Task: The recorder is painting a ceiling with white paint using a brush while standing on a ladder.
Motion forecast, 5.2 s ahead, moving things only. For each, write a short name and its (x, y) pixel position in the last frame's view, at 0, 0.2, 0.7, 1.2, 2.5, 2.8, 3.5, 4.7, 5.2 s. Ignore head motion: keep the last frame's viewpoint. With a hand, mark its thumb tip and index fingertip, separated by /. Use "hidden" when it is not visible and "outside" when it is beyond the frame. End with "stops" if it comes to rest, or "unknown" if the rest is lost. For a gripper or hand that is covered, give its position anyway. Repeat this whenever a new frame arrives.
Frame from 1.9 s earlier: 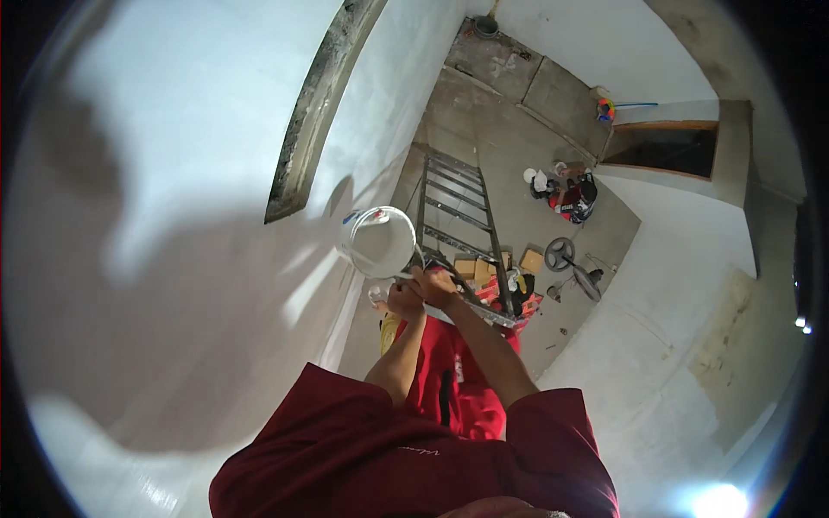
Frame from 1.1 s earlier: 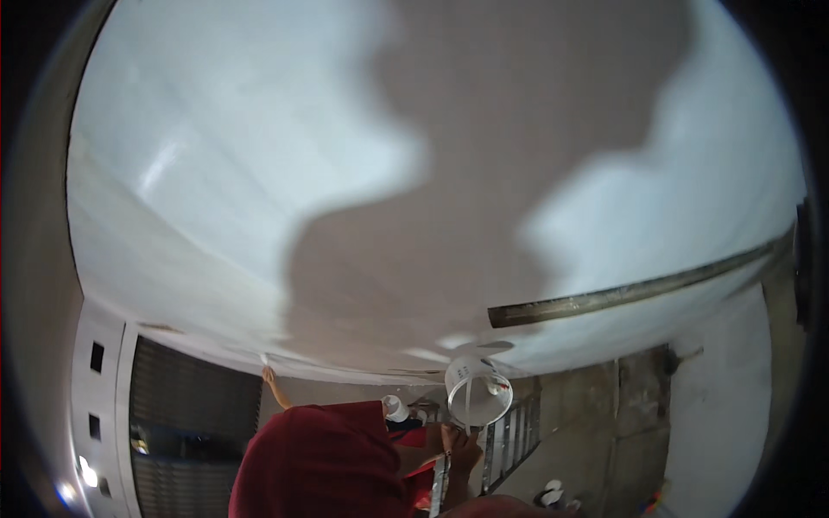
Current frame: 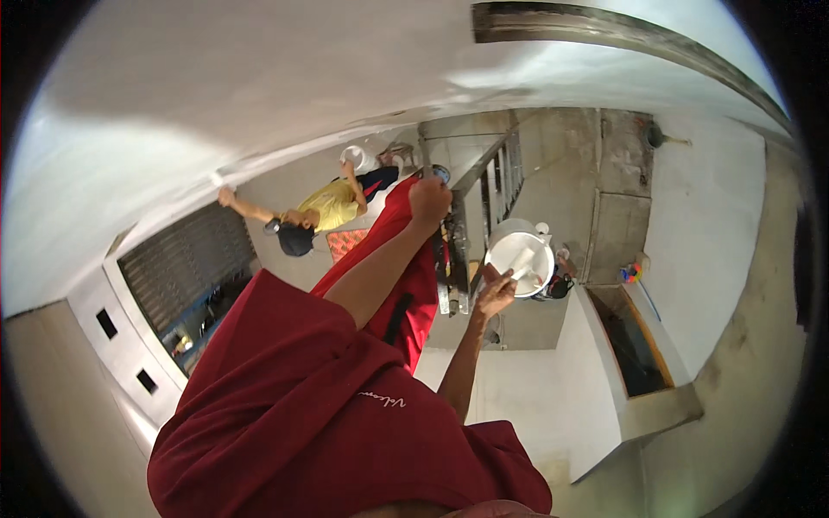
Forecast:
white plastic paint bucket: (519, 258) (521, 248) (489, 238) (513, 242) hidden (525, 226) (393, 302) (433, 302) (432, 284)
wide paintbrush with red-tipped handle: (527, 267) (527, 267) (527, 267) (527, 267) (527, 267) (527, 267) (527, 267) (527, 267) (487, 213)
left hand: (443, 182)/(441, 182) (454, 185)/(452, 187) (436, 187)/(438, 188) (424, 180)/(430, 178) (461, 182)/(458, 179) (466, 182)/(464, 174) (402, 287)/(397, 275) (418, 238)/(430, 216) (415, 222)/(435, 209)
right hand: (511, 266)/(497, 268) (510, 274)/(497, 280) (485, 271)/(475, 276) (485, 275)/(473, 279) (511, 244)/(515, 246) (535, 236)/(545, 234) (420, 330)/(436, 305) (484, 279)/(491, 262) (437, 269)/(453, 264)

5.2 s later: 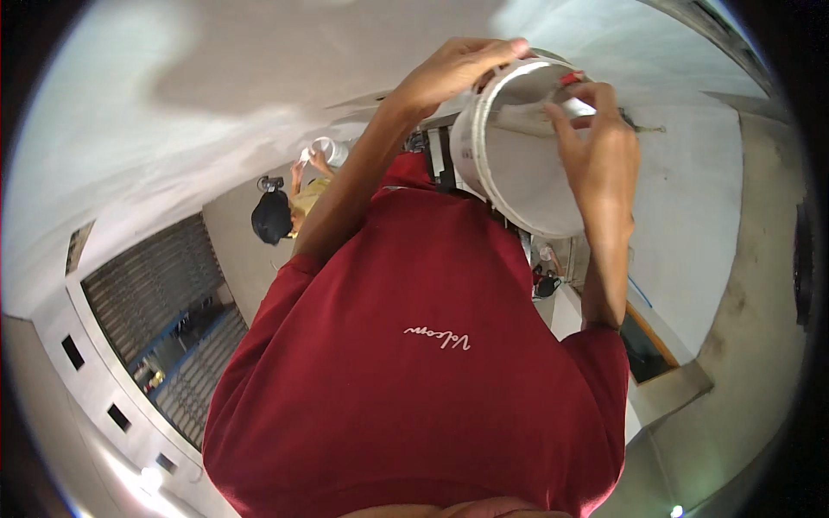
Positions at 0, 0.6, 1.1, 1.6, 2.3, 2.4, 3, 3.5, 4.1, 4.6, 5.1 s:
white plastic paint bucket: (534, 145) (528, 124) (520, 104) (474, 56) (304, 21) (296, 18) (287, 34) (281, 54) (276, 62) (277, 65) (274, 73)
wide paintbrush with red-tipped handle: (544, 111) (520, 121) (515, 109) (518, 73) outside outside hidden hidden hidden outside outside
left hand: (519, 43)/(520, 59) (504, 84)/(509, 56) (472, 65)/(494, 39) (419, 34)/outside (220, 46)/(227, 15) (212, 46)/(222, 15) (213, 71)/(219, 41) (215, 97)/(217, 67) (217, 104)/(218, 76) (216, 113)/(221, 83) (216, 114)/(217, 87)
right hand: (553, 103)/(574, 90) (524, 109)/(522, 101) (522, 102)/(523, 88) (531, 80)/(508, 59) outside unknown

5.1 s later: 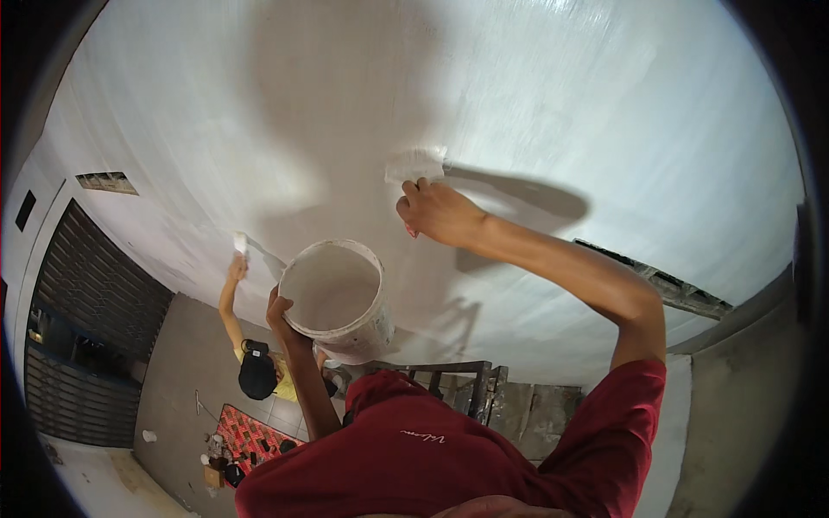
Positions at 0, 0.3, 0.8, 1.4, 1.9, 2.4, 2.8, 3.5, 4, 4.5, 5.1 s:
white plastic paint bucket: (335, 299) (338, 297) (337, 300) (339, 302) (336, 301) (328, 308) (331, 306) (364, 304) (419, 312) (401, 297) (380, 288)
wide paintbrush with red-tipped handle: (414, 176) (410, 169) (402, 158) (408, 127) (413, 99) (406, 103) (411, 88) (468, 247) (404, 300) (409, 294) (517, 138)
left hand: (284, 297)/(293, 271) (288, 295)/(295, 270) (287, 298)/(295, 275) (286, 297)/(301, 279) (284, 300)/(295, 278) (277, 310)/(285, 285) (282, 306)/(287, 283) (319, 306)/(317, 270) (379, 307)/(378, 271) (362, 294)/(362, 263) (333, 280)/(341, 256)
right hand: (411, 219)/(420, 199) outside (394, 215)/(399, 198) outside (400, 164)/(407, 120) (409, 101)/(410, 99) (390, 140)/(394, 118) (493, 279)/(484, 267) (416, 313)/(406, 306) (417, 305)/(412, 298) (527, 188)/(529, 168)

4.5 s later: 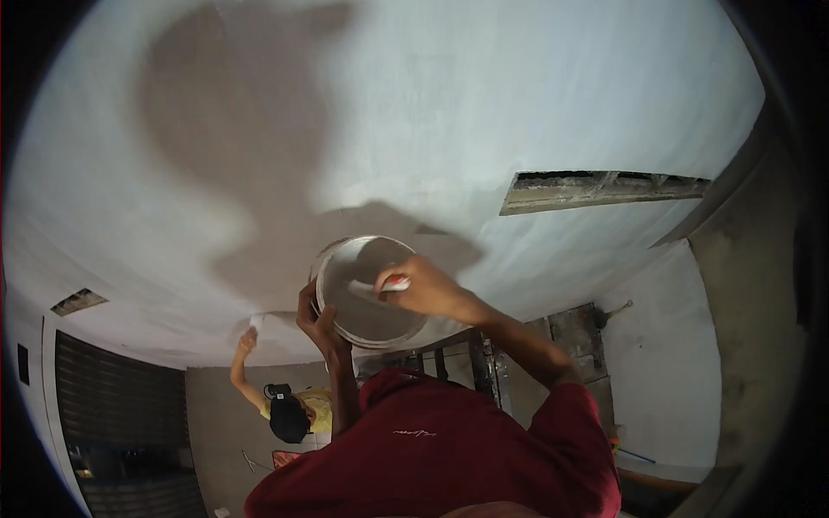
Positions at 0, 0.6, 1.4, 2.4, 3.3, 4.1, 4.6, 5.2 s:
white plastic paint bucket: (370, 293) (348, 291) (340, 303) stops
wide paintbrush with red-tipped handle: (376, 287) (412, 98) (439, 47) (442, 32) (472, 48) (491, 46) (413, 194) (411, 196)
left hand: (332, 304)/(323, 275) (301, 301)/(302, 276) (297, 314)/(297, 291) (293, 314)/(292, 289) (293, 316)/(295, 293) (293, 314)/(294, 290) (290, 315)/(292, 292) (292, 321)/(287, 298)
right hand: (388, 295)/(380, 289) (442, 143)/(435, 122) (453, 48)/(438, 47) (478, 73)/(456, 57) (489, 95)/(474, 76) (477, 38)/(459, 24) (422, 212)/(417, 205) (420, 239)/(420, 227)

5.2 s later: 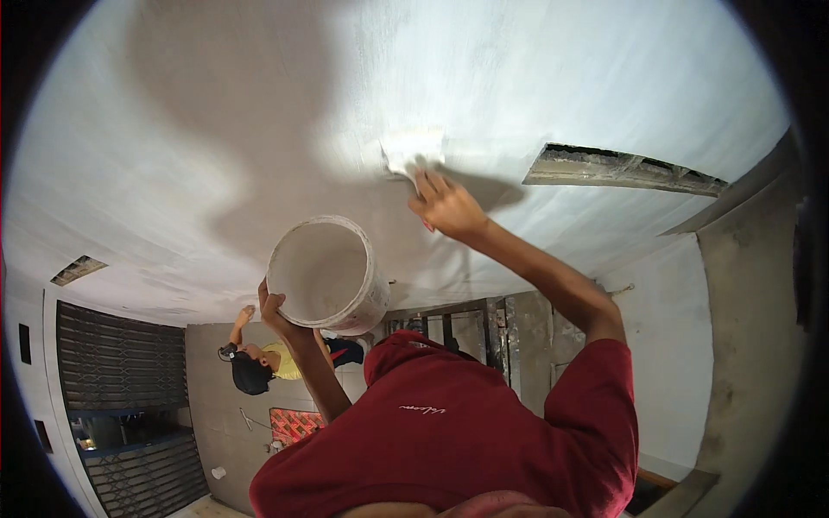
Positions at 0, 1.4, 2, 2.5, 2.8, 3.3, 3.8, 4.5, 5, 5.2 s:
wide paintbrush with red-tipped handle: (414, 161) (565, 27) (449, 151) (491, 51) (470, 178) (462, 172) (454, 165) (410, 85) (414, 38) outside
right hand: (422, 208)/(422, 195) (564, 15)/(543, 3) (474, 167)/(462, 167) (514, 98)/(496, 82) (486, 203)/(483, 197) outside (464, 202)/(461, 194) (416, 137)/(414, 123) (417, 19)/(410, 18) outside

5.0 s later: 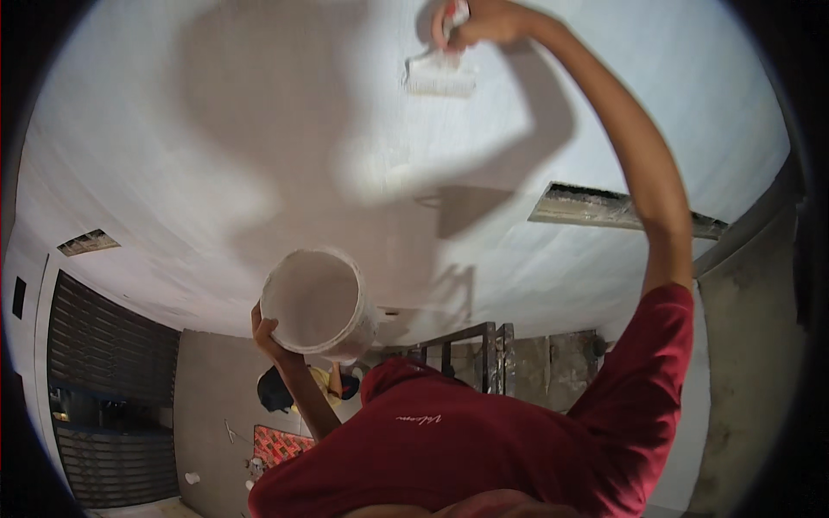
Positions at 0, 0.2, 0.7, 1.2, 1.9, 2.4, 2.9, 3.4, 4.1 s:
white plastic paint bucket: (317, 304) (320, 301) (318, 300) (318, 304) (320, 308) (342, 300) (388, 300) (409, 304) (401, 289)
wide paintbrush with red-tipped handle: (443, 62) outside (424, 137) (474, 27) (406, 234) (448, 230) (407, 300) (413, 306) (413, 286)
left hand: (271, 317)/(273, 289) (271, 319)/(273, 292) (271, 315)/(273, 288) (270, 317)/(274, 288) (274, 318)/(280, 290) (292, 307)/(291, 276) (345, 297)/(340, 262) (366, 310)/(363, 265) (361, 292)/(355, 256)
right hand: (449, 42)/(441, 40) outside (416, 193)/(423, 178) (489, 16)/(485, 26) (407, 251)/(401, 248) (479, 244)/(485, 240) (409, 308)/(413, 301) (416, 310)/(415, 299) (426, 292)/(429, 287)

